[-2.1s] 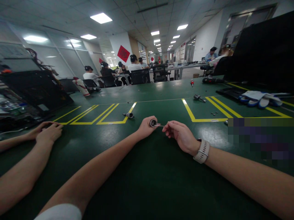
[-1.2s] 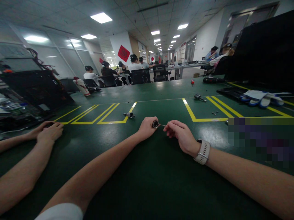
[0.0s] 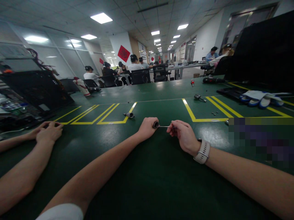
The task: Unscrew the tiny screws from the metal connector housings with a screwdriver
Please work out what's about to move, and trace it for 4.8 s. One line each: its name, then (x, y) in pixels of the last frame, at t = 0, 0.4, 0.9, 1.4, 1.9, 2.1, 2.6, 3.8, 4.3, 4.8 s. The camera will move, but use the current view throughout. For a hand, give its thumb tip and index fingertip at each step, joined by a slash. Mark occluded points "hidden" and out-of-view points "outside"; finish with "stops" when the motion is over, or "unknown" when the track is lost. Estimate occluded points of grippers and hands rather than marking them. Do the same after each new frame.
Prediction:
purple-handled screwdriver: (170, 127) (169, 129) (171, 131) (171, 131) (174, 130) (174, 128) (233, 118) (175, 121) (169, 129) (173, 126)
right hand: (171, 122)/(170, 128) (169, 124)/(169, 131) (165, 127)/(165, 135) (166, 127)/(166, 135) (170, 124)/(170, 133) (170, 123)/(169, 130) (232, 122)/(219, 114) (173, 115)/(173, 122) (166, 131)/(164, 133) (169, 123)/(169, 128)

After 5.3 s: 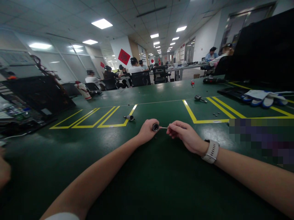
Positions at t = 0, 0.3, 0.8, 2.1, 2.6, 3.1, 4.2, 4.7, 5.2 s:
purple-handled screwdriver: (170, 128) (170, 127) (170, 127) (175, 131) (169, 136) (167, 138) (169, 129) (170, 129) (170, 132)
right hand: (169, 126)/(169, 131) (170, 124)/(169, 129) (171, 123)/(171, 128) (171, 128)/(172, 135) (165, 136)/(165, 141) (163, 140)/(162, 144) (170, 123)/(169, 131) (170, 124)/(169, 132) (167, 130)/(165, 136)

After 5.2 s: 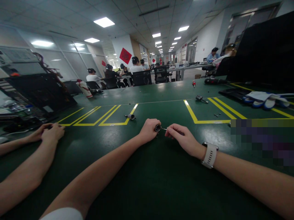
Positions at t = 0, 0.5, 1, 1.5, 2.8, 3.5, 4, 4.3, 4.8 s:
purple-handled screwdriver: (172, 131) (171, 127) (170, 128) (172, 128) (175, 124) (149, 126) (182, 109) (196, 106) (203, 102)
cylindrical metal connector housing: (158, 128) (156, 127) (157, 128) (157, 129) (155, 131) (178, 121) (190, 115) (196, 113) (199, 113)
left hand: (159, 129)/(159, 129) (162, 128)/(159, 129) (161, 129)/(159, 129) (163, 130)/(159, 131) (163, 137)/(161, 133) (138, 112)/(138, 112) (139, 117)/(137, 120) (148, 126)/(145, 130) (178, 163)/(174, 169)
right hand: (168, 129)/(167, 135) (172, 123)/(170, 130) (172, 122)/(170, 130) (173, 122)/(172, 129) (172, 124)/(171, 127) (150, 131)/(147, 130) (185, 113)/(181, 114) (197, 111)/(194, 111) (200, 109)/(199, 109)

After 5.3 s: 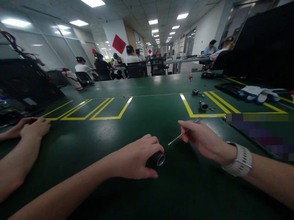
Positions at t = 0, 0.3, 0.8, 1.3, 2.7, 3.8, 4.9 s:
purple-handled screwdriver: (185, 132) (182, 142) (182, 149) (193, 155) (184, 177) (181, 148) (180, 153)
cylindrical metal connector housing: (158, 158) (154, 147) (150, 135) (152, 143) (153, 151) (149, 144) (150, 143)
left hand: (157, 177)/(164, 157) (153, 154)/(159, 145) (154, 142)/(154, 130) (157, 149)/(159, 135) (158, 150)/(164, 142) (156, 143)/(159, 137) (156, 144)/(158, 133)
right hand: (179, 121)/(182, 133) (175, 130)/(180, 144) (170, 142)/(177, 157) (184, 146)/(185, 165) (169, 173)/(173, 184) (171, 140)/(176, 154) (169, 145)/(175, 163)

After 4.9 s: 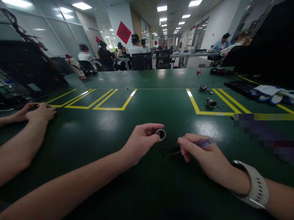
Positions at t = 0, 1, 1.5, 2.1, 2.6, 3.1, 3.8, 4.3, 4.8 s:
purple-handled screwdriver: (191, 148) (189, 151) (194, 149) (186, 138) (188, 148) (187, 162) (186, 164) (188, 166) (142, 137)
cylindrical metal connector housing: (160, 134) (161, 136) (160, 134) (160, 133) (160, 133) (161, 134) (161, 138) (159, 135) (126, 104)
left hand: (164, 137)/(165, 126) (164, 138)/(166, 127) (162, 137)/(164, 125) (163, 136)/(165, 125) (164, 135)/(165, 124) (164, 136)/(165, 125) (165, 137)/(168, 128) (163, 132)/(165, 126) (131, 103)/(130, 99)
right hand: (179, 139)/(185, 158) (179, 144)/(184, 160) (181, 142)/(185, 155) (175, 132)/(179, 146) (178, 143)/(183, 156) (177, 162)/(175, 166) (174, 163)/(174, 167) (177, 163)/(176, 168) (140, 142)/(136, 142)

